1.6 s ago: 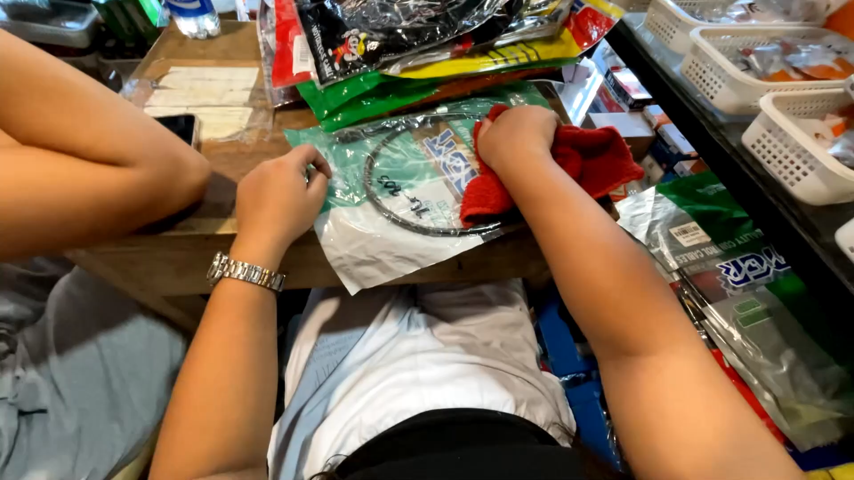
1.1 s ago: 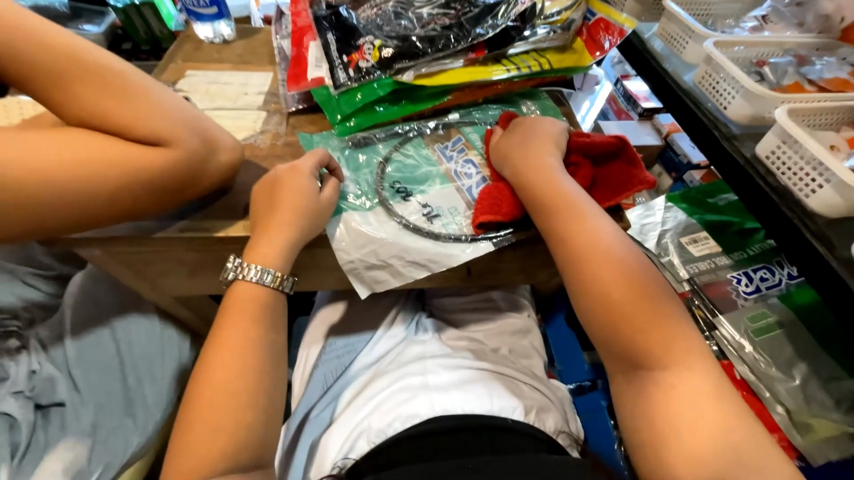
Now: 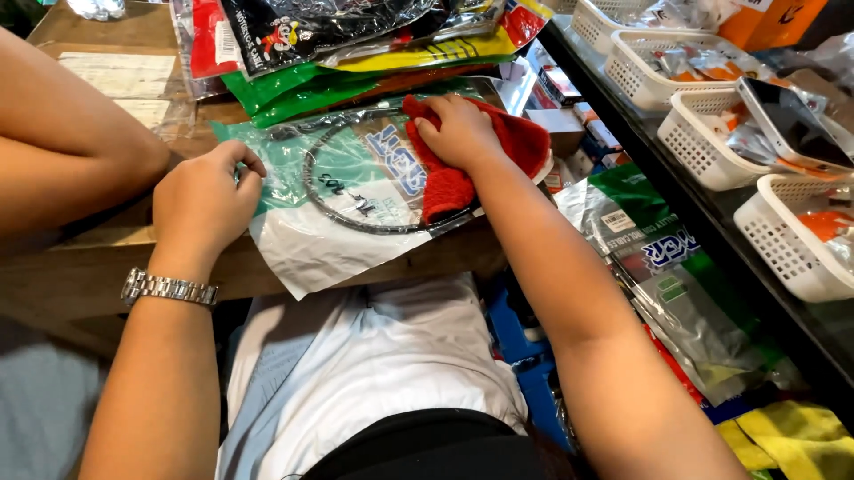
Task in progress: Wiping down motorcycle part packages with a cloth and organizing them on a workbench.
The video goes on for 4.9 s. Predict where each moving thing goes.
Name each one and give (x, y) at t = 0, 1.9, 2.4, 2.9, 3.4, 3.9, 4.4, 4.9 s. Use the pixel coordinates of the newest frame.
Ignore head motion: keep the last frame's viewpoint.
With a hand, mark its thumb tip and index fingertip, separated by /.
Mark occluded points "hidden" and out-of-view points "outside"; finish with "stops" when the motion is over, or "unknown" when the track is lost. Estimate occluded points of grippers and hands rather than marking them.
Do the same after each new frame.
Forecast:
red cloth: (474, 155) (504, 370) (514, 361) (475, 332) (476, 213) (486, 168) (487, 186) (484, 189)
right hand: (421, 122)/(425, 103) (463, 299)/(451, 278) (473, 291)/(460, 274) (433, 250)/(429, 231) (444, 161)/(438, 141) (462, 113)/(472, 116) (446, 134)/(445, 113) (450, 136)/(447, 125)

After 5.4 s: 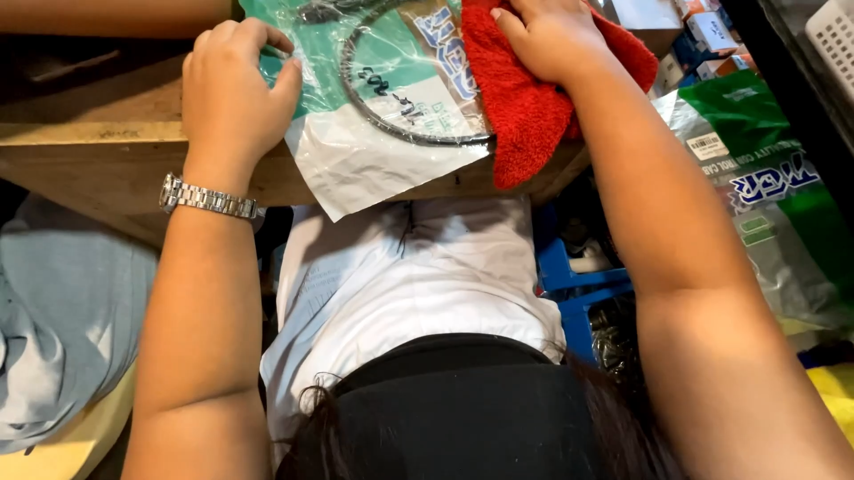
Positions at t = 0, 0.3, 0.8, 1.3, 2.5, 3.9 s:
left hand: (292, 63)/(279, 57) (291, 62)/(280, 57) (292, 64)/(279, 50) (301, 68)/(280, 38) stops

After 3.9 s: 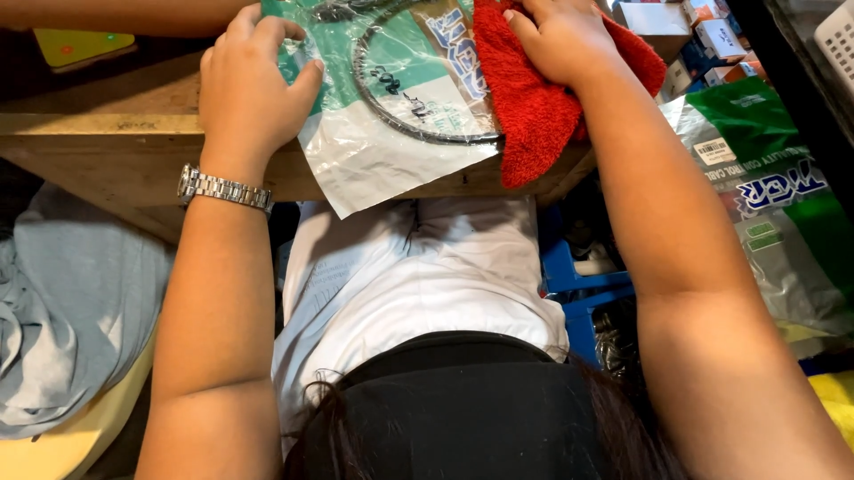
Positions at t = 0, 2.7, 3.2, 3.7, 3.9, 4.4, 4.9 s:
red cloth: (550, 88) (547, 98) (554, 87) (558, 90) (557, 88) (523, 90) (424, 92)
right hand: (515, 14)/(517, 3) (520, 29)/(517, 16) (526, 15)/(525, 2) (528, 22)/(526, 7) (527, 16)/(528, 4) (486, 27)/outside (379, 27)/outside

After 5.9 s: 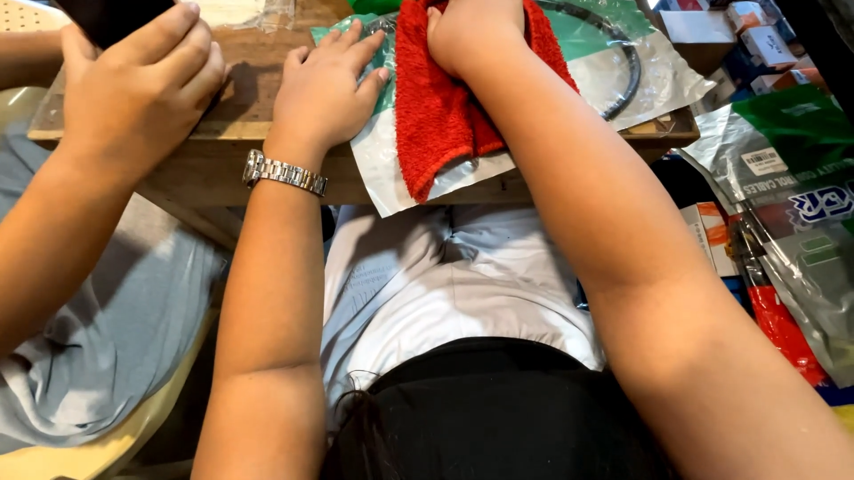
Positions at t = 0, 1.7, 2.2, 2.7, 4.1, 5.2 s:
red cloth: (460, 91) hidden hidden (460, 91) (475, 99) (487, 105)
left hand: (380, 73)/(376, 33) (375, 66)/(371, 28) (375, 63)/(372, 24) (375, 75)/(371, 37) (347, 84)/(325, 29) (355, 86)/(335, 39)

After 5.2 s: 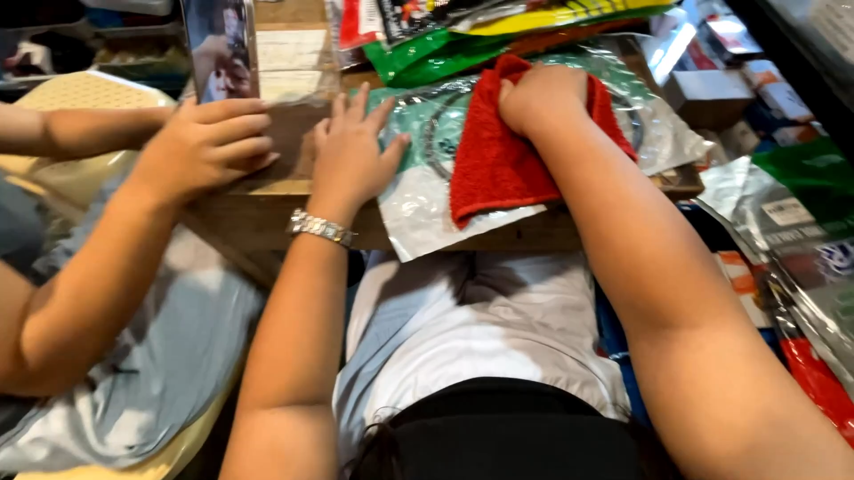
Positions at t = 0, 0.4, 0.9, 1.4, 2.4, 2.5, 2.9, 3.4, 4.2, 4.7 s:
red cloth: (520, 144) (585, 147) (456, 173) (466, 157) (486, 130) (488, 127) (573, 109) (604, 110) (484, 185) (630, 141)
left hand: (406, 135)/(389, 98) (404, 141)/(392, 105) (388, 140)/(390, 108) stops
right hand: (507, 83)/(539, 92) (558, 86)/(558, 62) (424, 113)/(432, 78) (427, 97)/(428, 82) (438, 94)/(467, 77) (441, 92)/(470, 71) (540, 72)/(579, 59) (548, 83)/(578, 61) (423, 203)/(409, 158) (578, 115)/(607, 81)

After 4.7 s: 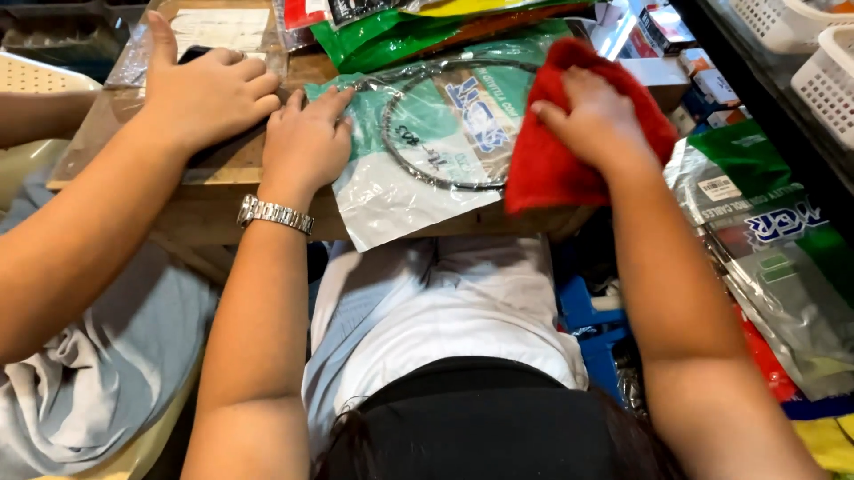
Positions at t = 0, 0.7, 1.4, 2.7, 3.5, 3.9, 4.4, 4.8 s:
red cloth: (584, 131) (500, 118) (408, 154) (410, 150) (398, 177) (520, 165) (547, 177) (550, 150)
left hand: (348, 121)/(353, 96) (340, 117)/(350, 90) (336, 116)/(329, 87) (327, 117)/(302, 54) (328, 78)/(331, 57) (365, 117)/(352, 90) (368, 139)/(356, 95) (370, 148)/(360, 99)
right hand: (536, 105)/(562, 73) (431, 93)/(470, 52) (354, 130)/(353, 90) (350, 130)/(346, 93) (332, 187)/(327, 136) (468, 160)/(480, 128) (494, 178)/(504, 139) (500, 131)/(504, 81)

